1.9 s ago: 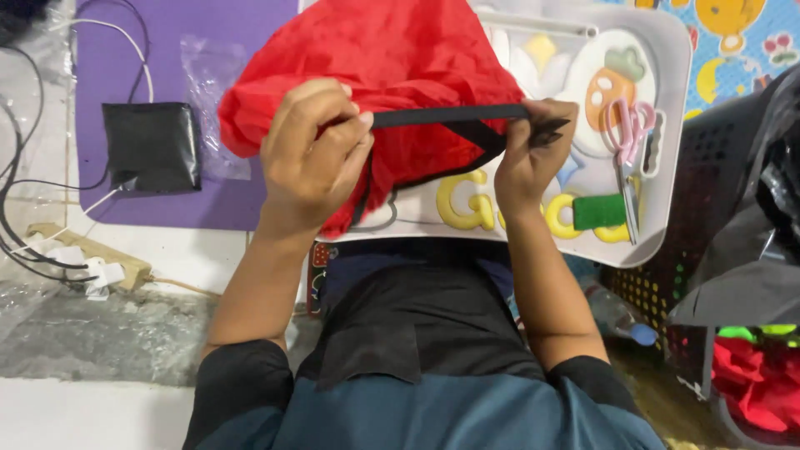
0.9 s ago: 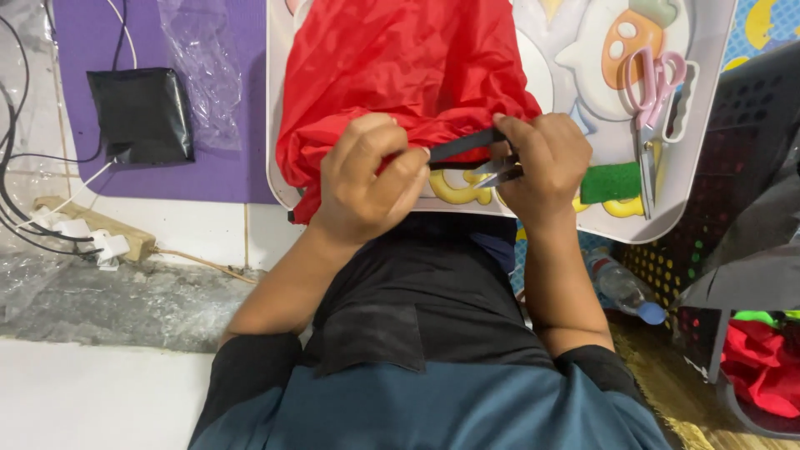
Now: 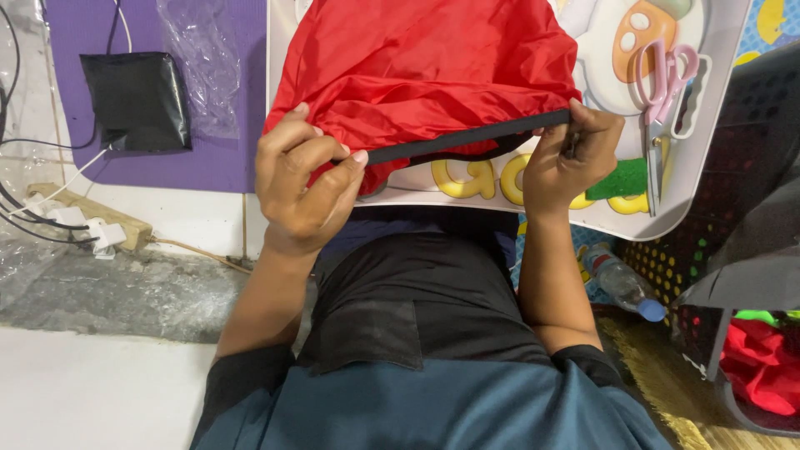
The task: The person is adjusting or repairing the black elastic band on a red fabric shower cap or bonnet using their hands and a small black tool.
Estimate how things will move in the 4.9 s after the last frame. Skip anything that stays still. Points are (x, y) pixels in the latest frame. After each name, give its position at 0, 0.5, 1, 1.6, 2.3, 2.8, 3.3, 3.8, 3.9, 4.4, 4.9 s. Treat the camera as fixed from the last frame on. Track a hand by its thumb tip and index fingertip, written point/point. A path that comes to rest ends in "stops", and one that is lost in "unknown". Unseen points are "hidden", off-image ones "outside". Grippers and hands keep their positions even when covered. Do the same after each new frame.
red fabric cap with black elastic trim: (425, 81) (437, 81) (435, 82) (428, 79) (429, 88) (474, 84) (483, 79) (456, 96) (462, 96) (458, 99) (456, 92)
small black thread snips: (572, 140) (597, 134) (608, 122) (562, 126) (549, 146) (615, 122) (629, 118) (646, 100) (610, 129) (613, 70) (614, 65)
left hand: (362, 139)/(361, 157) (333, 125)/(335, 143) (323, 134)/(318, 135) (357, 92)/(342, 80) (408, 173)/(396, 146) (314, 112)/(329, 120) (407, 122)/(396, 95) (359, 20)/(377, 31) (387, 30)/(402, 47) (425, 63)/(423, 60) (342, 28)/(342, 34)
right hand: (567, 105)/(571, 102) (582, 106)/(585, 98) (574, 105)/(584, 105) (530, 128)/(552, 108) (543, 127)/(547, 116) (598, 109)/(609, 125) (609, 109)/(622, 124) (582, 102)/(639, 53) (505, 131)/(596, 113) (576, 91)/(561, 83) (578, 85)/(564, 92)

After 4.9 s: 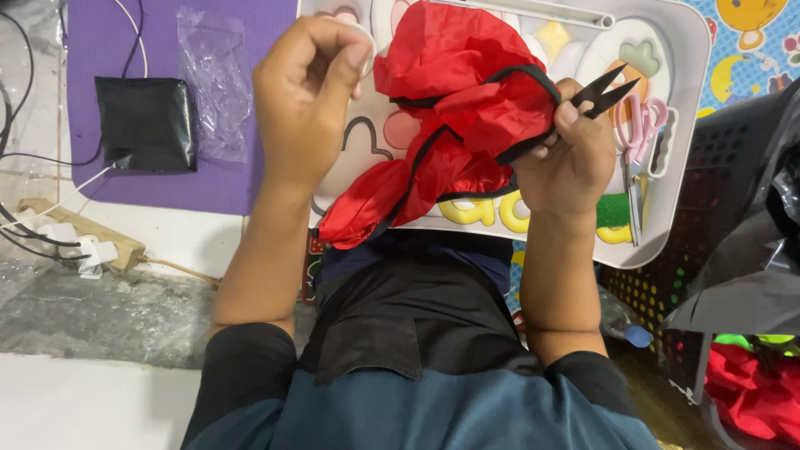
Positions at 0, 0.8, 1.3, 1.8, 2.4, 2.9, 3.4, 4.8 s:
red fabric cap with black elastic trim: (460, 112) (474, 118) (475, 105) (469, 86) (466, 88) (469, 92) (471, 91) (455, 94)
small black thread snips: (600, 94) (583, 114) (547, 158) (539, 164) (474, 150) (484, 137) (472, 132) (398, 177)
left hand: (366, 50)/(365, 55) (446, 89)/(473, 65) (449, 112)/(454, 110) (447, 143)/(448, 144) (401, 144)/(412, 143) (423, 141)/(430, 140) (366, 136)/(377, 136) (354, 151)/(366, 154)
right hand: (569, 110)/(557, 116) (558, 129)/(547, 137) (517, 157)/(521, 156) (514, 162)/(513, 146) (446, 157)/(452, 152) (462, 147)/(460, 150) (449, 143)/(449, 142) (395, 183)/(405, 162)

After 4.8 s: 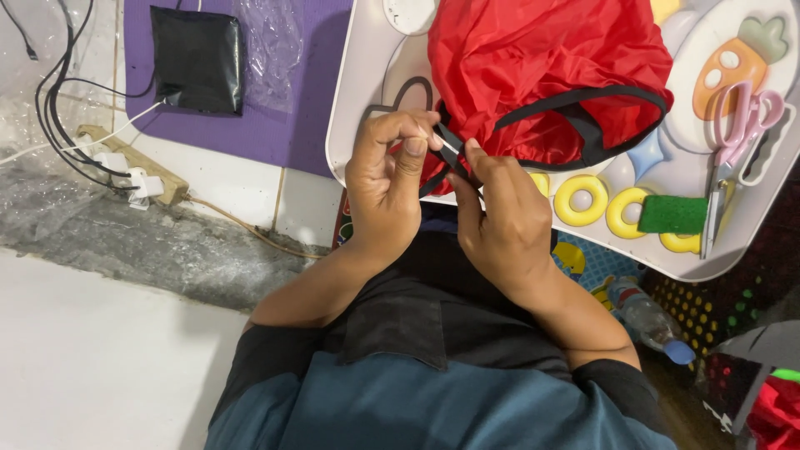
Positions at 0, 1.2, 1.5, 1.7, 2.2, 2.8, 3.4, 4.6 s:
red fabric cap with black elastic trim: (540, 77) (541, 75) (545, 69) (551, 67) (556, 71) (549, 54) (549, 118) (518, 93)
small black thread snips: (458, 162) (526, 132) (557, 121) (557, 127) (559, 147) (577, 111) (752, 113) (665, 162)
left hand: (419, 131)/(430, 135) (402, 123)/(412, 124) (388, 85)/(376, 57) (500, 148)/(477, 128) (469, 115)/(483, 106) (477, 136)/(510, 120) (511, 121)/(502, 96) (534, 144)/(558, 140)
right hand: (453, 169)/(469, 148) (489, 125)/(492, 118) (519, 123)/(517, 114) (512, 126)/(521, 118) (519, 150)/(522, 152) (534, 118)/(515, 80) (681, 125)/(670, 119) (598, 152)/(604, 139)

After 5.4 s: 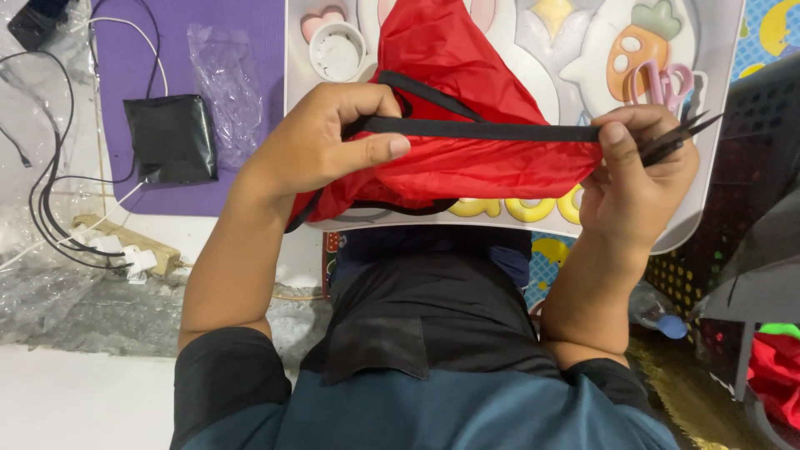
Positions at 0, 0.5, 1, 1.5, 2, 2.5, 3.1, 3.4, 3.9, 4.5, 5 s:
red fabric cap with black elastic trim: (456, 131) (461, 136) (432, 124) (435, 126) (432, 131) (438, 135) (444, 149) (446, 148) (451, 155) (455, 149) (423, 133)
small black thread snips: (672, 139) (649, 128) (548, 135) (508, 154) (550, 127) (539, 126) (523, 124) (496, 144) (491, 152) (547, 142) (535, 140)
left hand: (402, 151)/(383, 149) (446, 156)/(409, 141) (449, 140)/(424, 130) (464, 153)/(449, 141) (477, 148)/(472, 128) (476, 142)/(484, 117) (471, 123)/(470, 117) (464, 121)/(466, 116) (472, 128)/(472, 121) (469, 122)/(468, 116) (277, 58)/outside
right hand: (615, 129)/(614, 124) (591, 123)/(594, 117) (508, 127)/(521, 110) (488, 155)/(489, 133) (512, 118)/(518, 120) (500, 117)/(507, 118) (533, 130)/(512, 99) (500, 160)/(501, 132) (490, 163)/(487, 141) (507, 154)/(548, 126) (518, 150)/(516, 128)

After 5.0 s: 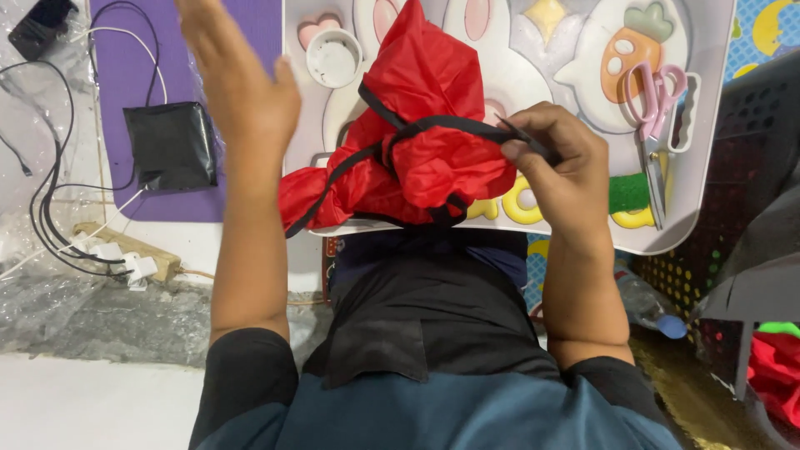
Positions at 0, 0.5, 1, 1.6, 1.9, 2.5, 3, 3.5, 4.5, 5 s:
red fabric cap with black elastic trim: (419, 135) (427, 138) (433, 140) (422, 136) (427, 138) (423, 138) (402, 109) (424, 140) (434, 131) (450, 115)
small black thread snips: (530, 141) (540, 135) (559, 114) (522, 153) (522, 143) (455, 150) (448, 147) (504, 143) (624, 85) (695, 67)
left hand: (275, 62)/outside (426, 149)/(433, 125) (426, 133)/(412, 119) (435, 147)/(440, 127) (425, 123)/(422, 122) (427, 127)/(419, 126) (440, 137)/(435, 135) (415, 127)/(417, 132) (405, 116)/(430, 104) (404, 115)/(430, 107)
right hand: (513, 152)/(511, 130) (523, 144)/(528, 126) (542, 126)/(546, 110) (479, 141)/(486, 140) (501, 163)/(513, 127) (459, 166)/(467, 132) (446, 153)/(456, 121) (463, 153)/(494, 89) (576, 92)/(607, 70) (648, 82)/(662, 81)

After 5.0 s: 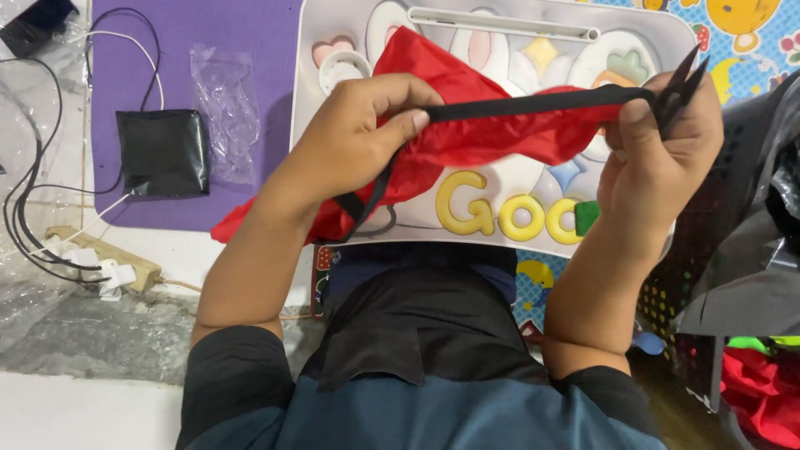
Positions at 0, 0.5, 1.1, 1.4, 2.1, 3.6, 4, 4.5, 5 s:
red fabric cap with black elastic trim: (456, 125) (440, 145) (459, 97) (432, 98) (443, 139) (443, 118) (432, 117) (436, 133) (441, 133)
small black thread snips: (676, 93) (680, 154) (718, 147) (560, 176) (668, 139) (583, 196) (499, 175) (471, 212) (478, 212)
left hand: (414, 122)/(439, 116) (434, 113)/(443, 111) (479, 127)/(485, 120) (469, 167)/(488, 157) (383, 147)/(376, 154) (334, 146)/(313, 154) (377, 141)/(366, 149) (406, 165)/(408, 174) (404, 155)/(422, 150)
right hand: (635, 104)/(647, 103) (643, 161)/(670, 146) (701, 142)/(691, 133) (494, 178)/(510, 140) (620, 122)/(624, 123) (574, 143)/(576, 164) (475, 163)/(492, 143) (449, 164)/(451, 163) (466, 158)/(467, 167)

